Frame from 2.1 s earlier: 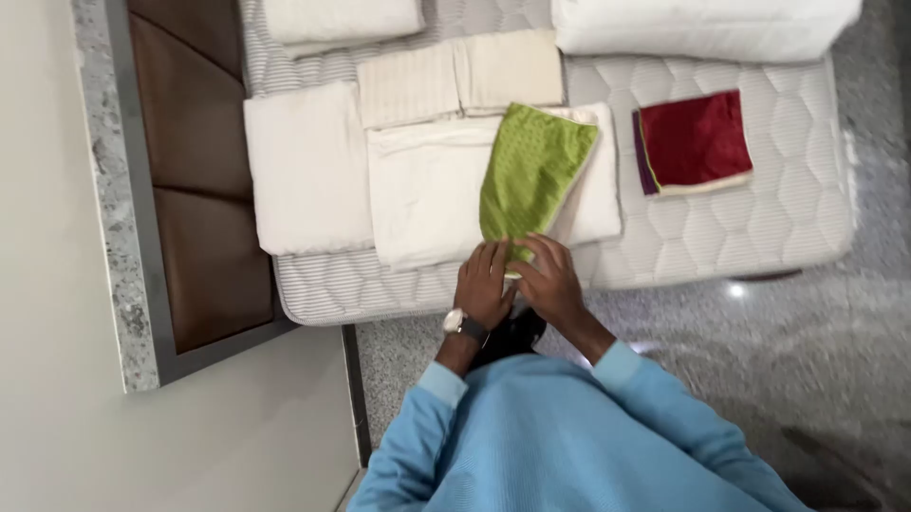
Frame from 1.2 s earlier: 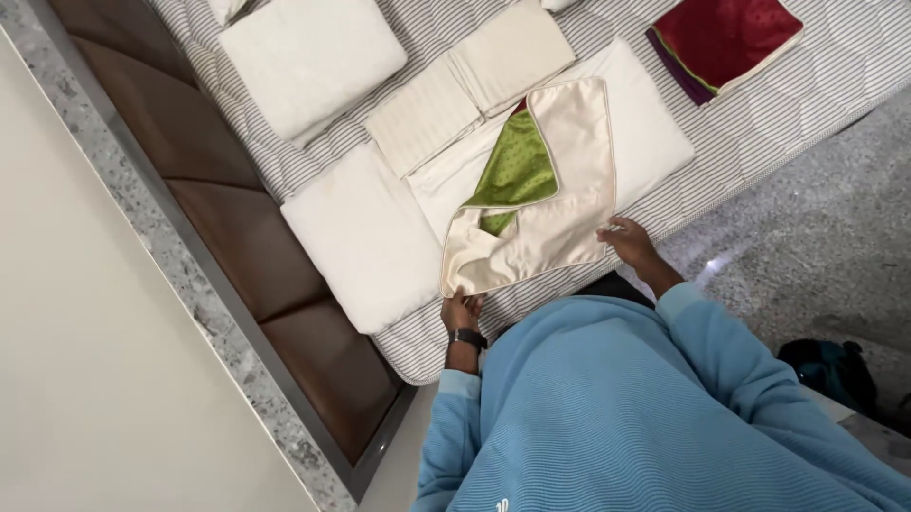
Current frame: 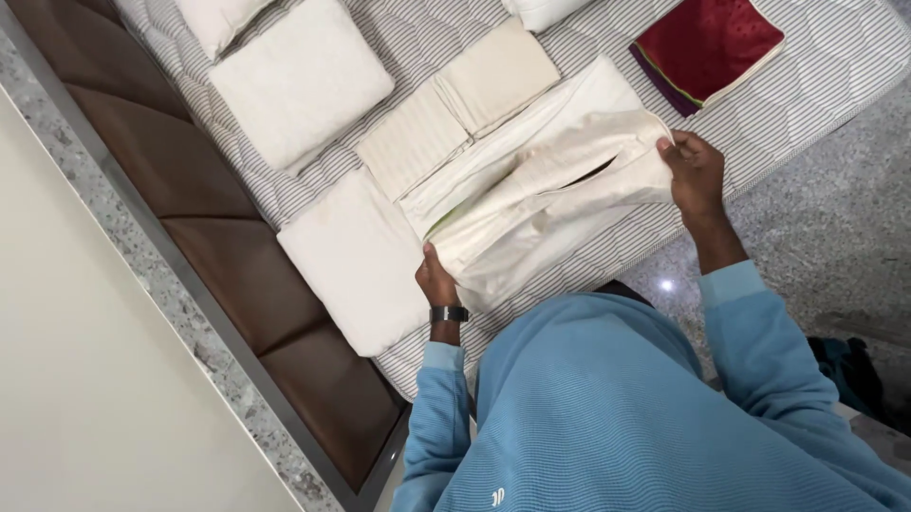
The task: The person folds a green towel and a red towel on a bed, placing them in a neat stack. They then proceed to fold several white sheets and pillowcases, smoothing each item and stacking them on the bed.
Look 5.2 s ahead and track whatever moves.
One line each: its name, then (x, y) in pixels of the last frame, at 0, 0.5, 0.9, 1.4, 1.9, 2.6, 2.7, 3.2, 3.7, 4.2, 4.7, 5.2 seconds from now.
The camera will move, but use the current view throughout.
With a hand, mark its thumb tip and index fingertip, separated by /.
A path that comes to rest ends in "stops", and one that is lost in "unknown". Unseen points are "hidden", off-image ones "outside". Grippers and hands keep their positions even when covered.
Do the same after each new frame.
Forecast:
green, red and cream satin cushion cover: (548, 206) (542, 246) (558, 243) (566, 175) (570, 194) (565, 200) (562, 184) (612, 114) (561, 222) (556, 210) (540, 195) (554, 207)
left hand: (428, 242)/(448, 253) (478, 271)/(477, 278) (508, 270)/(498, 247) (585, 231)/(581, 180) (569, 260)/(597, 214) (462, 227)/(459, 214) (440, 209)/(436, 194) (406, 219)/(411, 209) (479, 325)/(491, 315) (468, 212)/(458, 207) (471, 253)/(452, 246) (470, 255)/(456, 239)
right hand: (660, 143)/(658, 139) (628, 288)/(632, 289) (625, 235)/(624, 232) (564, 257)/(554, 226) (587, 256)/(575, 244) (666, 169)/(656, 171) (676, 138)/(664, 144) (802, 49)/(781, 35) (670, 256)/(663, 256) (654, 172)/(671, 162) (630, 207)/(636, 205) (652, 219)/(653, 224)

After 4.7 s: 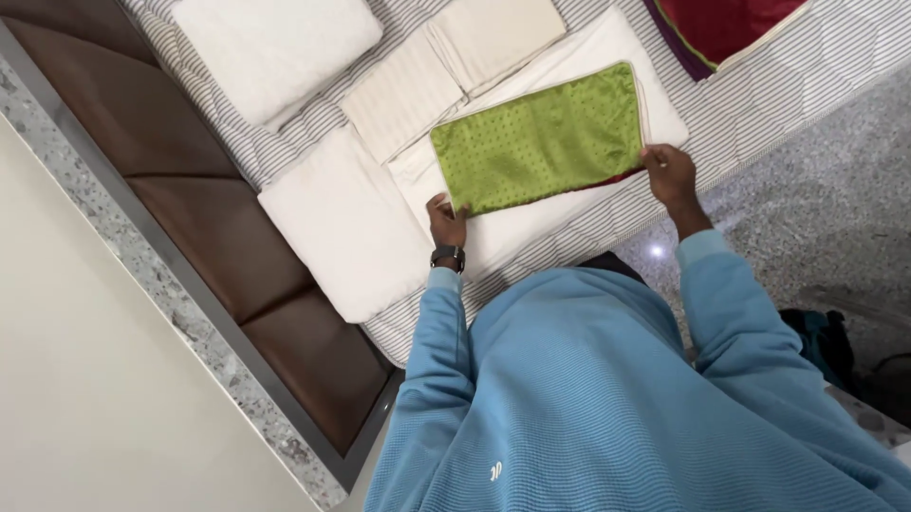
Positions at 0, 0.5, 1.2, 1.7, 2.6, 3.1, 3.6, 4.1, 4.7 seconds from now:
green, red and cream satin cushion cover: (541, 139) (557, 151) (558, 178) (539, 205) (538, 203) (536, 156) (546, 146) (556, 158) (569, 167)
left hand: (465, 204)/(446, 196) (464, 206)/(449, 190) (472, 221)/(465, 241) (452, 230)/(442, 232) (452, 217)/(450, 220) (464, 220)/(448, 217) (503, 241)/(479, 224) (519, 252)/(495, 243) (526, 240)/(519, 247)
right hand: (641, 152)/(649, 149) (666, 164)/(667, 170) (665, 156)/(672, 160) (624, 182)/(632, 181) (617, 172)/(629, 175) (616, 114)/(633, 96) (521, 255)/(502, 220) (619, 192)/(619, 134) (626, 192)/(618, 146)

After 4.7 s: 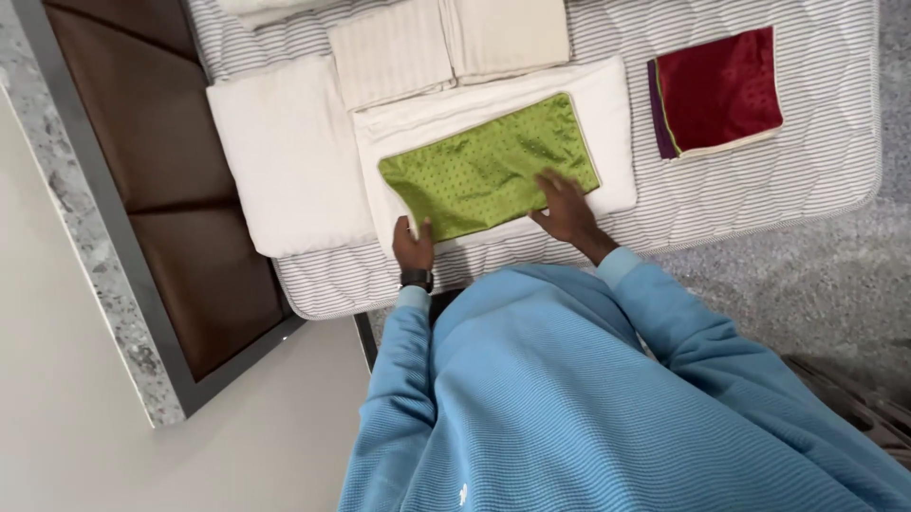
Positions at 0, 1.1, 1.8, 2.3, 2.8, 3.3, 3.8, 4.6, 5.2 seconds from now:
green, red and cream satin cushion cover: (491, 168) (444, 121) (420, 120) (411, 124) (418, 131) (445, 127) (445, 104) (431, 78) (440, 93)
left hand: (425, 216)/(417, 220) (403, 106)/(399, 75) (426, 67)/(418, 61) (379, 97)/(362, 97) (403, 134)/(368, 107) (448, 157)/(390, 109) (433, 127)/(408, 75) (453, 150)/(404, 87) (437, 145)/(402, 114)
right hand: (528, 214)/(539, 170) (448, 152)/(449, 141) (462, 131)/(464, 123) (462, 137)/(463, 135) (458, 131)/(469, 126) (502, 128)/(503, 129) (419, 121)/(405, 72) (417, 57)/(433, 1) (442, 55)/(444, 40)

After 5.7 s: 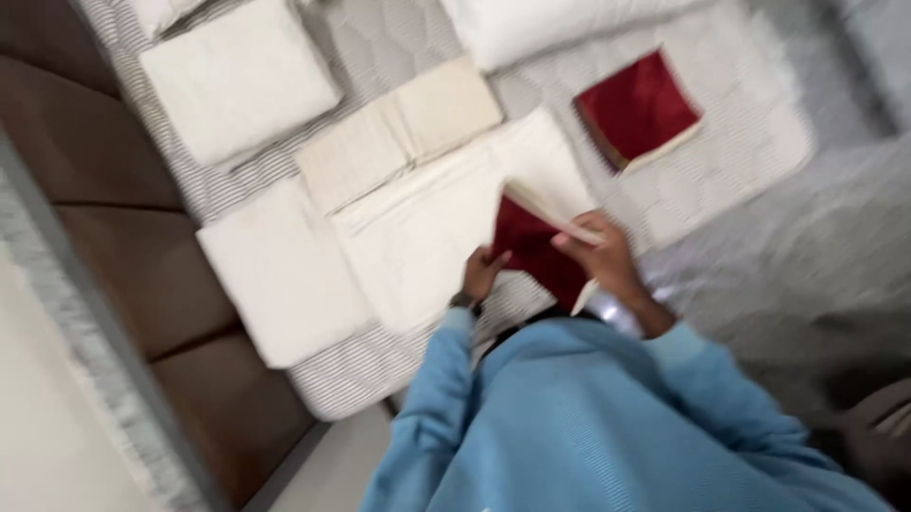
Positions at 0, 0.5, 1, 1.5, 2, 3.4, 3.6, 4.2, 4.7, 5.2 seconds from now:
green, red and cream satin cushion cover: (541, 249) (587, 280) (765, 292) outside (888, 40) outside outside outside outside outside
left hand: (509, 254)/(501, 259) (532, 287)/(533, 266) (617, 286)/(584, 256) (691, 272)/(677, 247) (674, 201)/(631, 158) (590, 76)/(551, 60) (590, 72)/(539, 61) (587, 73)/(538, 65) (592, 80)/(539, 73) (601, 148)/(572, 129)
right hand: (559, 241)/(567, 233) (603, 251)/(607, 253) (697, 254)/(703, 242) (778, 243)/(772, 237) (731, 132)/(727, 111) (578, 64)/(581, 25) (575, 60)/(589, 6) (573, 53)/outside (580, 63)/(592, 8) (632, 114)/(619, 95)

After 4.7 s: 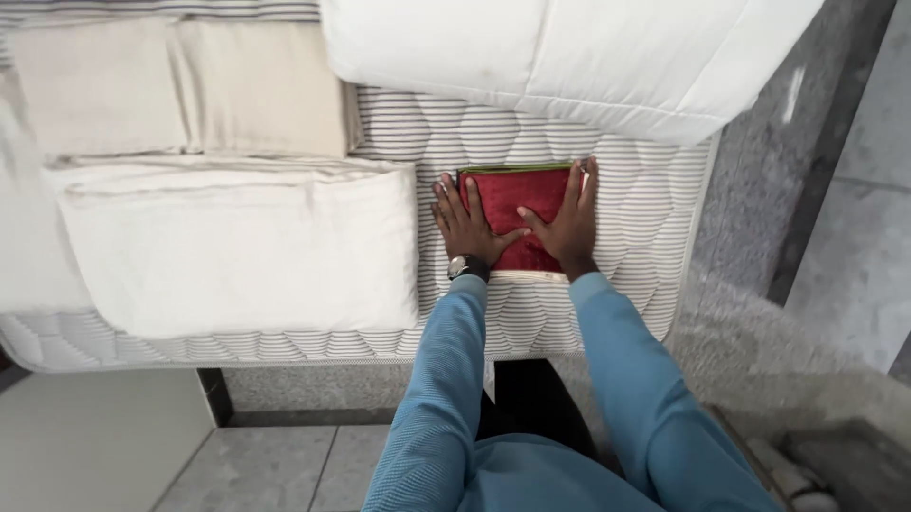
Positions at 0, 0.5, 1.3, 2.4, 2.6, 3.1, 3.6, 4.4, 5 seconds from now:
green, red and cream satin cushion cover: (521, 220) (598, 391) stops
cream pillowcase: (263, 88) (263, 88) (263, 88) (263, 88) (263, 88) (374, 150) (295, 356) (210, 487) (228, 467)
left hand: (527, 227)/(465, 175) (451, 329)/(431, 292) (312, 413)/(309, 399) (275, 278)/(245, 237) (259, 242)/(239, 209) (311, 187)/(320, 173) (220, 402)/(227, 408) outside outside
right hand: (517, 206)/(581, 155) (504, 329)/(513, 294) (393, 324)/(409, 280) (313, 279)/(357, 226) (314, 263)/(357, 222) (335, 247)/(369, 225) outside/(281, 492) outside outside

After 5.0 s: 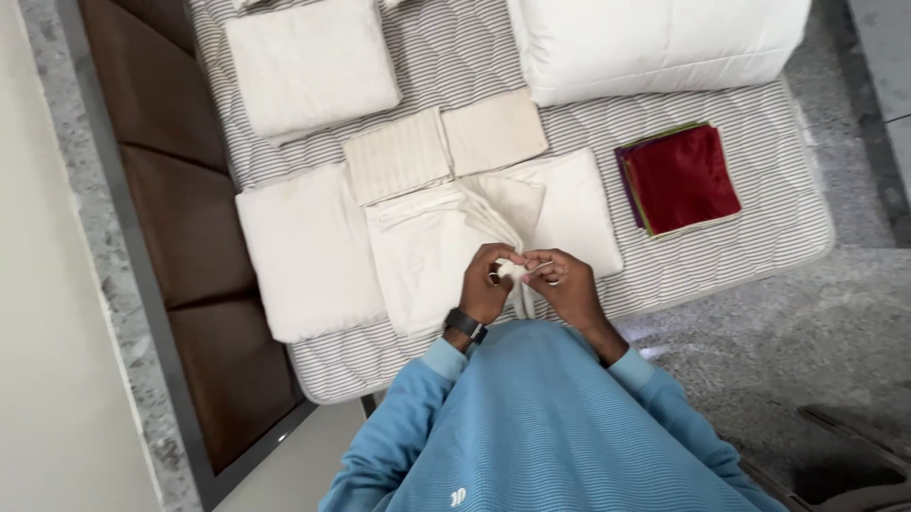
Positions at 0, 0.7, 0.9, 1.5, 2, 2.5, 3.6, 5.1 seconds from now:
cream pillowcase: (505, 235) (522, 241) (520, 231) (527, 238) (567, 200) (557, 195) (536, 138) (486, 210)
left hand: (509, 282)/(518, 263) (448, 282)/(459, 263) (437, 293)/(435, 275) (467, 245)/(461, 217) (577, 263)/(577, 260) (512, 204)/(525, 200) (169, 192)/(201, 158) (334, 353)/(334, 367)
right hand: (524, 280)/(526, 256) (602, 247)/(609, 231) (613, 259)/(618, 255) (562, 273)/(564, 262) (547, 211)/(558, 221) (525, 253)/(523, 239) (777, 112)/(762, 111) (629, 263)/(629, 269)

